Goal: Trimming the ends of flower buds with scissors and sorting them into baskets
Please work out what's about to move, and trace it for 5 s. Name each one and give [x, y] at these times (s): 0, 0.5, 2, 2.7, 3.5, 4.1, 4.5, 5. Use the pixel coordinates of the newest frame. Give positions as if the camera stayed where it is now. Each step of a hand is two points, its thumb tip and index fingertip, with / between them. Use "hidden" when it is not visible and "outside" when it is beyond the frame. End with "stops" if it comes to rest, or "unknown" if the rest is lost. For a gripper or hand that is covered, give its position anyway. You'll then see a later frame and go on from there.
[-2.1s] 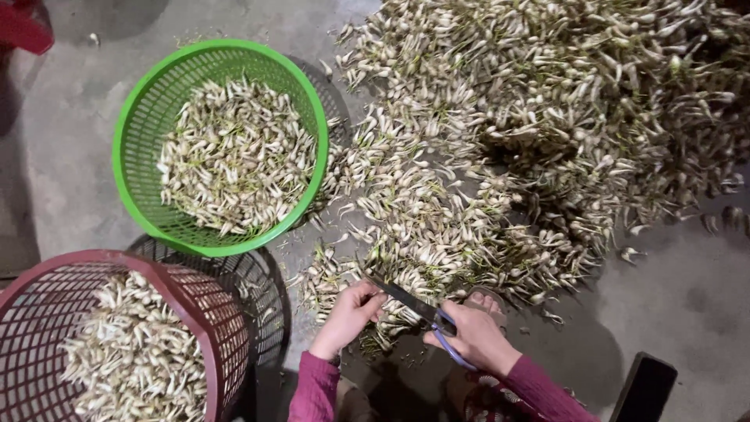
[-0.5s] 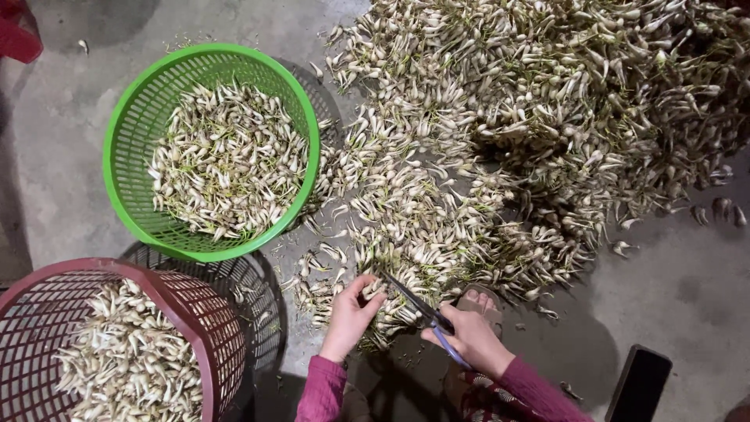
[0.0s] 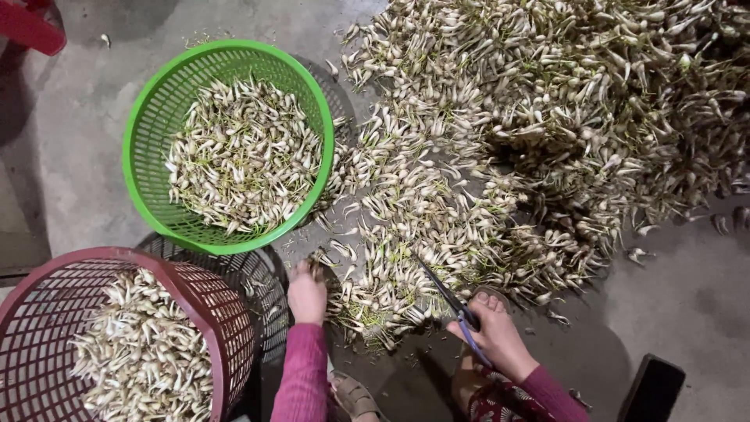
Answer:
blue-handled scissors: [458, 309] [437, 315] [435, 321] [489, 307] [472, 314] [472, 310] [470, 317] [456, 316]
small white bud: [313, 264] [379, 294] hidden hidden hidden hidden hidden hidden
small white bud: hidden hidden hidden hidden hidden hidden [384, 246] [403, 285]
left hand: [317, 273]/[309, 263] [387, 299]/[392, 286] [386, 306]/[387, 304] [351, 254]/[352, 237] [418, 276]/[427, 267] [374, 252]/[372, 250] [384, 258]/[381, 256] [411, 287]/[411, 279]
right hand: [450, 327]/[470, 329] [436, 338]/[458, 332] [432, 342]/[453, 335] [478, 317]/[485, 313] [462, 329]/[475, 322] [466, 329]/[480, 300] [465, 331]/[481, 334] [450, 333]/[469, 334]

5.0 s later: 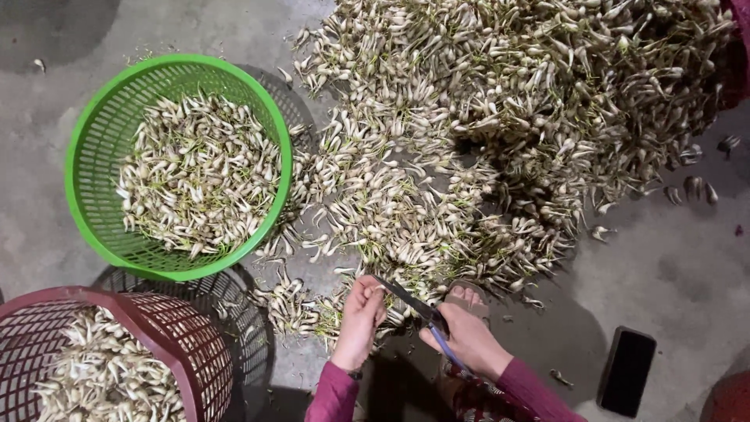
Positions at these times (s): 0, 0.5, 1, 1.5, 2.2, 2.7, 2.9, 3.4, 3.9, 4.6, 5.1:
blue-handled scissors: [429, 314] [445, 308] [446, 312] [431, 315] [441, 304] [458, 300] [472, 302] [470, 303] [432, 317] [473, 295] [487, 301]
small white bud: hidden hidden [351, 264] [373, 285] hidden hidden hidden hidden hidden hidden hidden
small white bud: hidden hidden hidden hidden hidden hidden hidden [344, 272] [378, 292] hidden hidden
left hand: [380, 291]/[380, 282] [365, 279]/[366, 283] [358, 270]/[350, 266] [378, 294]/[374, 280] [160, 366]/[147, 358] [277, 293]/[276, 280] [303, 287]/[300, 274] [339, 275]/[341, 258] [376, 300]/[383, 286] [242, 314]/[248, 309] [318, 273]/[317, 257]
right hand: [424, 332]/[444, 331] [438, 321]/[447, 314] [436, 323]/[452, 312] [425, 330]/[444, 334] [432, 315]/[438, 317] [454, 319]/[461, 308] [468, 318]/[476, 321] [463, 320]/[473, 324] [428, 340]/[454, 330] [464, 308]/[478, 317] [480, 313]/[496, 319]

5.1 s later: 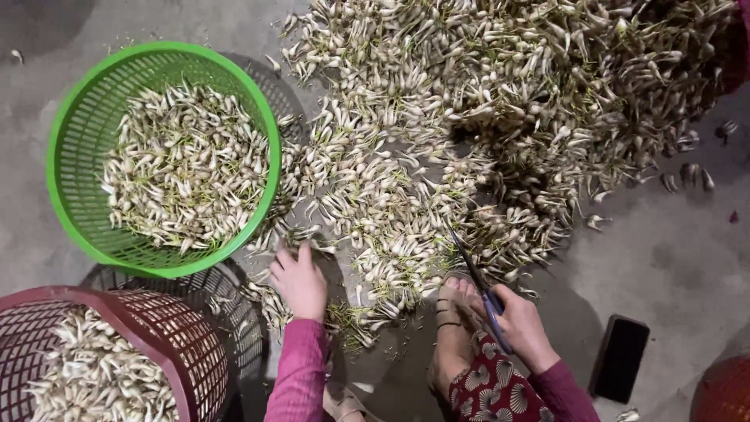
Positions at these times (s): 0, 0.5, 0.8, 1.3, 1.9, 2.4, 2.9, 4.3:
blue-handled scissors: [483, 291] [482, 289] [479, 291] [479, 292] [495, 285] [505, 283] [507, 277] [468, 266]
left hand: [312, 263]/[311, 247] [354, 257]/[358, 249] [397, 246]/[396, 237] [390, 260]/[395, 252] [279, 255]/[278, 257] [417, 205]/[398, 158] [331, 159]/[328, 157] [316, 187]/[315, 182]
right hand: [475, 303]/[492, 309] [473, 306]/[492, 314] [472, 308]/[490, 315] [470, 309]/[489, 316] [485, 296]/[502, 307] [497, 297]/[515, 307] [497, 291]/[517, 299] [459, 285]/[476, 289]

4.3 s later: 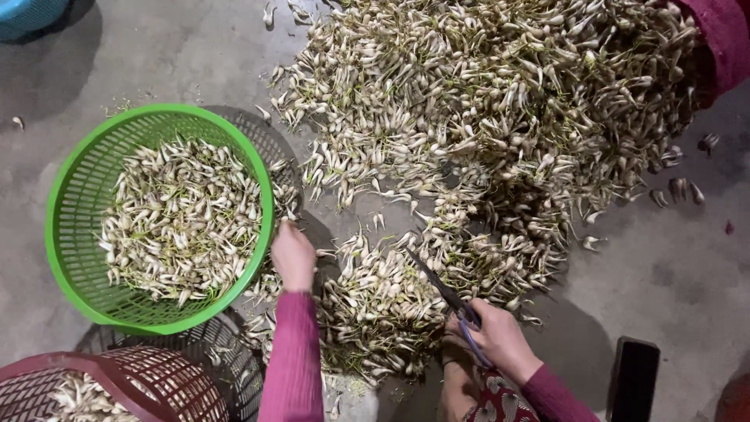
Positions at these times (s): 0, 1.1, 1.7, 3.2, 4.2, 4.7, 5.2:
blue-handled scissors: [457, 306] [456, 317] [450, 323] [442, 310] [449, 306] [412, 324] [416, 320]
small white bud: hidden hidden hidden hidden [292, 232] [347, 291] [351, 306]
left hand: [301, 234]/[300, 229] [292, 246]/[290, 238] [310, 248]/[308, 244] [261, 289]/[220, 267] [291, 233]/[288, 228] [344, 296]/[344, 276] [345, 314]/[348, 294]
right hand: [449, 326]/[467, 329] [447, 338]/[468, 339] [440, 344]/[453, 334] [433, 325]/[450, 329] [444, 326]/[460, 330] [410, 348]/[431, 336] [409, 339]/[428, 339]

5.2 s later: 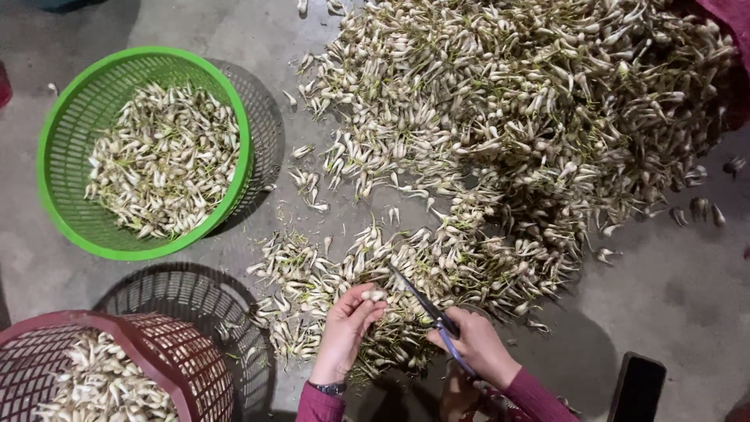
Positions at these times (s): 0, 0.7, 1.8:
blue-handled scissors: [437, 316] [446, 279] [430, 295]
small white bud: [375, 295] [414, 313] [248, 351]
left hand: [369, 303]/[373, 284] [396, 329]/[414, 306] [221, 379]/[231, 366]
right hand: [429, 335]/[447, 337] [416, 318]/[424, 307] [408, 333]/[411, 322]

